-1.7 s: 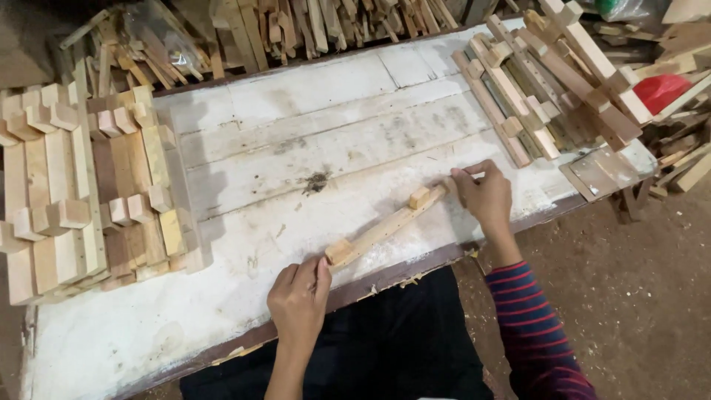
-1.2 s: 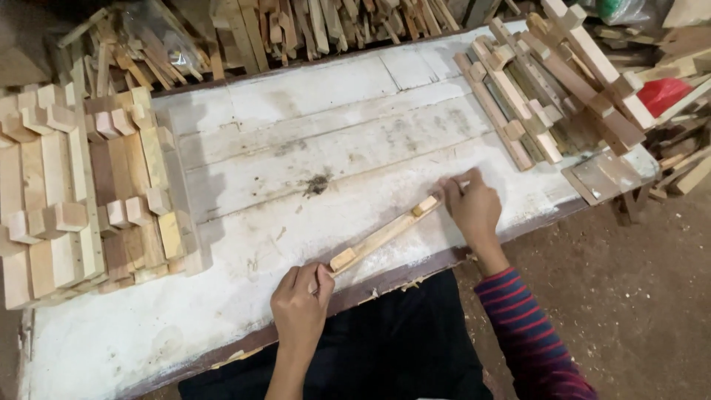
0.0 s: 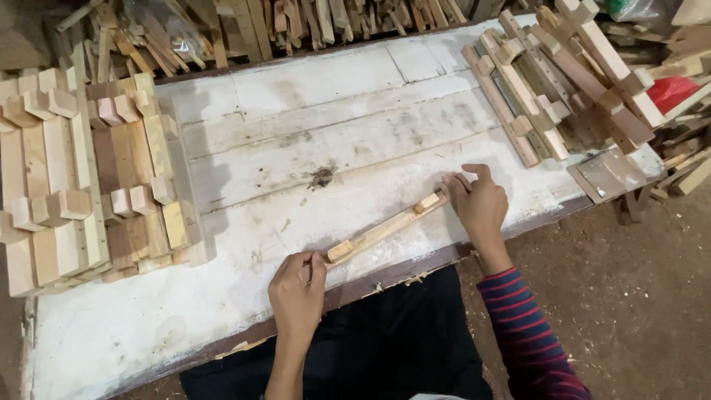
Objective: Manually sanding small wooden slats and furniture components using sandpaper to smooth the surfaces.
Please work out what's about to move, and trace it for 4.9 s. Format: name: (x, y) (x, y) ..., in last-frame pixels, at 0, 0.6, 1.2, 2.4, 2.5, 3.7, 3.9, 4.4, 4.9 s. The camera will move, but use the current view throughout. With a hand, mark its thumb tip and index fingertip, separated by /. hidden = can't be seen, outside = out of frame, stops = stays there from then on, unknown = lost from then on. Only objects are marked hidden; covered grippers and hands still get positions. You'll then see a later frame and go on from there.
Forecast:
small folded piece of sandpaper: (453, 187) (456, 187) (468, 192) (443, 211) (462, 201) (469, 194) (471, 199) (468, 199) (462, 193)
left hand: (316, 257)/(321, 260) (320, 259)/(321, 255) (339, 268)/(331, 253) (338, 268)/(328, 262) (337, 269)/(327, 262) (339, 270)/(332, 255) (328, 266)/(334, 257) (341, 275)/(328, 246) (345, 278)/(335, 252)
right hand: (449, 178)/(468, 171) (453, 176)/(469, 178) (468, 179)/(473, 184) (434, 207)/(456, 202) (456, 190)/(472, 191) (470, 179)/(484, 188) (472, 181)/(481, 221) (468, 180)/(483, 218) (465, 180)/(476, 189)

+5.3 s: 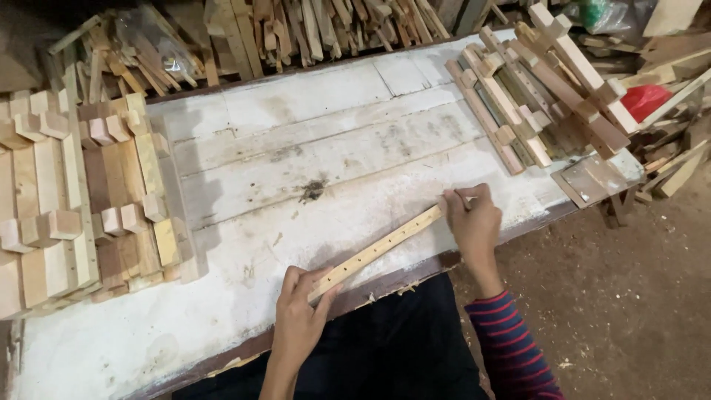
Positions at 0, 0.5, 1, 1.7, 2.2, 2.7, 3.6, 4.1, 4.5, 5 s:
small folded piece of sandpaper: (449, 203) (435, 219) (453, 202) (435, 219) (452, 213) (452, 197) (428, 214) (451, 195) (448, 195) (453, 207)
left hand: (336, 288)/(327, 263) (335, 287)/(328, 265) (336, 288)/(326, 265) (336, 288)/(326, 265) (336, 287)/(328, 266) (335, 288)/(331, 268) (334, 287)/(322, 283) (335, 286)/(322, 283) (338, 290)/(323, 289) (333, 293)/(336, 291)
right hand: (449, 192)/(459, 197) (429, 211)/(441, 212) (451, 190)/(461, 193) (429, 213)/(440, 215) (451, 194)/(461, 221) (452, 184)/(465, 188) (421, 207)/(434, 208) (453, 180)/(465, 188) (450, 182)/(461, 189) (442, 201)/(453, 206)

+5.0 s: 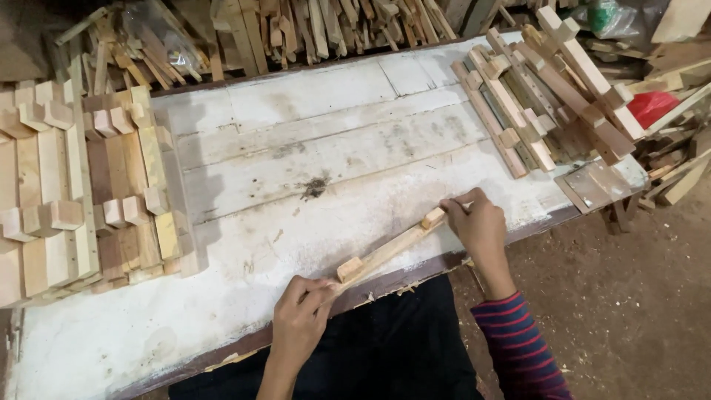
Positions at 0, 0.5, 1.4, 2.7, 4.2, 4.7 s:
pale drilled wooden slat with two blocks: (389, 251) (391, 252) (391, 270) (93, 188) hidden hidden
pinkish wooden slat with two blocks: (572, 98) (572, 98) (572, 98) hidden (549, 96) (554, 104)
small folded piece of sandpaper: (454, 209) (453, 210) (425, 284) (132, 165) (605, 146) (592, 149)
left hand: (332, 291)/(334, 290) (328, 291)/(331, 291) (354, 311)/(342, 289) (115, 261)/(117, 274) (551, 146)/(547, 144) (587, 127)/(578, 138)
right hand: (444, 202)/(455, 208) (443, 204)/(455, 206) (415, 260)/(397, 277) (116, 154)/(137, 171) (618, 125)/(625, 127) (581, 138)/(589, 139)

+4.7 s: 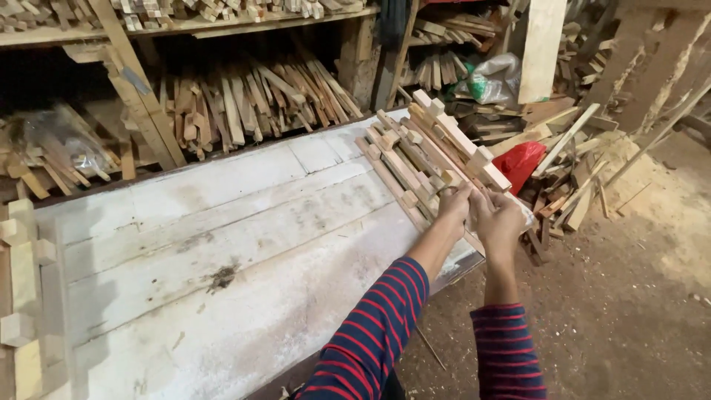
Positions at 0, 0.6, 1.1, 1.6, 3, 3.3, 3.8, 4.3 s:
pinkish wooden slat with two blocks: (444, 167) (358, 282) (276, 397) (264, 386) (259, 395) (258, 392) (252, 396) outside
small folded piece of sandpaper: (480, 200) (458, 310) (387, 312) (372, 307) (395, 295) (372, 300) (365, 306) (363, 311)
left hand: (475, 182)/(473, 190) (318, 326)/(332, 318) outside (221, 399)/outside outside outside outside outside
right hand: (469, 193)/(476, 192) (467, 285)/(461, 316) (386, 295)/(393, 289) (360, 304)/(371, 294) (383, 287)/(395, 284) (362, 294)/(377, 287) (353, 299)/(363, 305) (354, 307)/(362, 311)

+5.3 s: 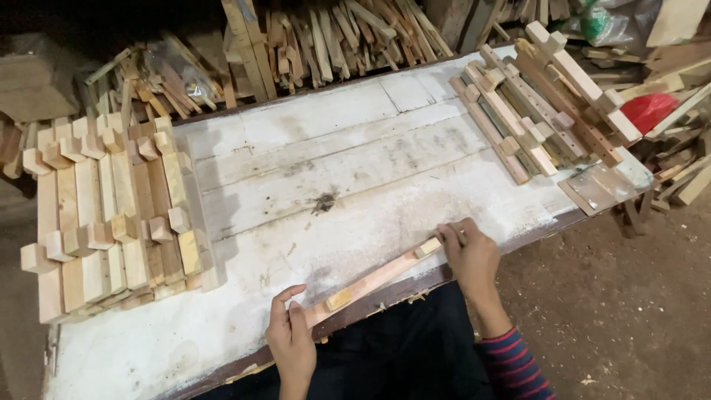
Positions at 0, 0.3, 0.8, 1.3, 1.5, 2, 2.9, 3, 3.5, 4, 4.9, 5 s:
small folded piece of sandpaper: (453, 236) (450, 235) (451, 236) (459, 228) (450, 238) (469, 221) (448, 239) (457, 233) (457, 243) (457, 247) (465, 231) (468, 236)
left hand: (293, 303)/(305, 289) (293, 305)/(304, 289) (293, 304)/(304, 289) (292, 303)/(303, 286) (292, 303)/(303, 286) (292, 302)/(302, 286) (292, 303)/(305, 286) (292, 303)/(304, 287) (293, 304)/(305, 288) (293, 305)/(307, 289) (308, 298)/(303, 330) (311, 300)/(308, 328)
right hand: (441, 227)/(449, 235) (440, 228)/(449, 237) (444, 226)/(454, 235) (455, 218)/(468, 236) (440, 229)/(453, 241) (465, 210)/(477, 228) (438, 232)/(449, 239) (449, 222)/(457, 232) (448, 234)/(459, 254) (447, 237)/(459, 251) (460, 223)/(473, 237) (463, 226)/(484, 250)

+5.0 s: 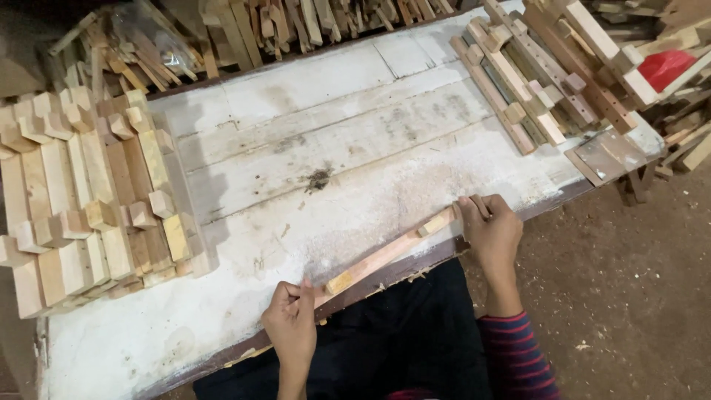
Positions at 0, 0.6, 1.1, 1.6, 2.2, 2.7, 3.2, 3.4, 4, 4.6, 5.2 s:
pinkish wooden slat with two blocks: (384, 256) (382, 243) (386, 242) stops
small folded piece of sandpaper: (469, 210) (449, 200) (483, 193) (403, 241) (388, 248) (407, 238) (406, 237) (374, 255) (396, 244) (406, 235) (415, 230)
left hand: (306, 282)/(305, 310) (313, 270)/(311, 297) (315, 274)/(309, 303) (316, 273)/(312, 299) stops
right hand: (464, 200)/(486, 225) (438, 195)/(448, 202) (476, 177)/(489, 200) (390, 236)/(401, 238) (380, 241)/(388, 244) (396, 231)/(404, 232) (402, 228)/(412, 230) (355, 248)/(363, 251) (383, 240)/(396, 241) (393, 230)/(403, 237) (402, 224)/(412, 233)

